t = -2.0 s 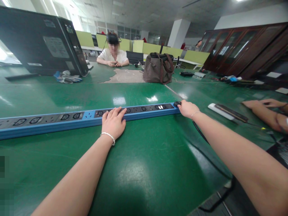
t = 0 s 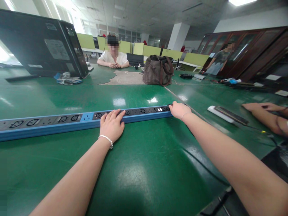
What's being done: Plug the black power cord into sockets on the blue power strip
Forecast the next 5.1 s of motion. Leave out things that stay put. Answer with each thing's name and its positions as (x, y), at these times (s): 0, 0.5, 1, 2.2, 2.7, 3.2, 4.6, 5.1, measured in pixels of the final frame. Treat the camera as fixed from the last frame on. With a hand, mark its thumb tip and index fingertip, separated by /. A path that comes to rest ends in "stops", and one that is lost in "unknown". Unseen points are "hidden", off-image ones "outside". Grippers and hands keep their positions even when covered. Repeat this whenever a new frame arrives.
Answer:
black power cord plug: (170, 107) (169, 107) hidden (179, 102) (176, 106) stops

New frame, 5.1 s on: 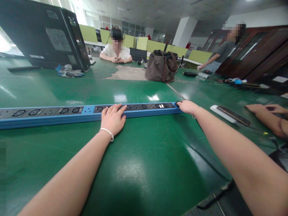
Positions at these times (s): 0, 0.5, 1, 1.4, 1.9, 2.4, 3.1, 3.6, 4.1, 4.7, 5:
black power cord plug: (177, 104) (178, 104) (171, 105) (155, 102) (152, 104) (152, 106) (152, 105) (153, 106) stops
left hand: (125, 115)/(126, 106) (125, 115)/(126, 107) (125, 115)/(126, 106) (125, 115)/(126, 107) (125, 115)/(126, 106) (125, 115)/(126, 106) (125, 115)/(121, 103) (125, 115)/(121, 103) (156, 112)/(158, 104) (153, 108)/(157, 103) (153, 107)/(157, 103)
right hand: (178, 104)/(179, 107) (179, 104)/(181, 110) (172, 103)/(173, 110) (155, 99)/(159, 106) (153, 106)/(152, 108) (151, 108)/(151, 109) (152, 104)/(154, 108) (167, 101)/(164, 104) (164, 107)/(159, 105) stops

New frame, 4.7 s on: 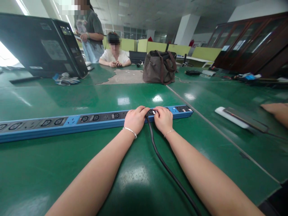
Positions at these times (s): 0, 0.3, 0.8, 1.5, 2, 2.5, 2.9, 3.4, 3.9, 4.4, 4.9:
black power cord plug: (147, 113) (147, 113) (146, 113) (99, 101) (99, 112) (103, 112) (105, 113) (104, 113) stops
left hand: (144, 115)/(149, 109) (144, 114)/(149, 109) (145, 113)/(149, 109) (99, 100)/(96, 96) (100, 112)/(99, 108) (105, 114)/(105, 108) (107, 115)/(106, 109) (106, 115)/(104, 110) (107, 116)/(105, 112) stops

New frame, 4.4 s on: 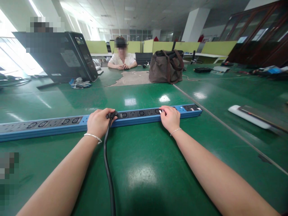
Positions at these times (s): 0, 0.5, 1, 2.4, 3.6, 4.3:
black power cord plug: (113, 114) (113, 115) (114, 115) (114, 115) (81, 114) (84, 118)
left hand: (116, 116)/(113, 112) (116, 116)/(114, 112) (116, 116)/(115, 112) (115, 116)/(114, 113) (81, 115)/(78, 112) (85, 120)/(83, 115)
right hand: (164, 112)/(158, 110) (164, 112)/(159, 110) (163, 112)/(158, 109) (149, 118)/(147, 111) stops

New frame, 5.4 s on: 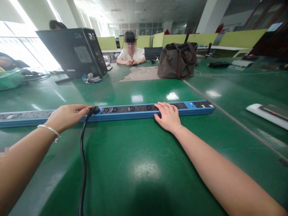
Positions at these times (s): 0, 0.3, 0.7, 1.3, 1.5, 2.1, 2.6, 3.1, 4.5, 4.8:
black power cord plug: (94, 110) (95, 110) (95, 111) (96, 110) (96, 110) (94, 110) (93, 110) (64, 93) (68, 111) (68, 111)
left hand: (90, 109)/(89, 109) (97, 108)/(93, 110) (98, 108)/(92, 109) (98, 108)/(93, 109) (98, 108)/(93, 109) (96, 108)/(90, 109) (95, 109)/(89, 109) (56, 92)/(53, 91) (70, 109)/(63, 110) (71, 109)/(63, 109)

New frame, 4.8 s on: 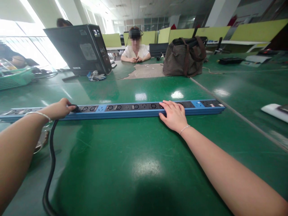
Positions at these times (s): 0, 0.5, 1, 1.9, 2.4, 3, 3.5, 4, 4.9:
black power cord plug: (74, 108) (74, 108) (74, 108) (74, 108) (42, 85) (49, 104) (84, 101) (98, 105) (104, 107)
left hand: (77, 106)/(69, 106) (76, 106)/(69, 108) (76, 106)/(68, 108) (76, 106)/(68, 107) (40, 85)/(39, 91) (50, 103)/(48, 109) (86, 100)/(82, 108) (101, 104)/(96, 110) (103, 106)/(100, 105)

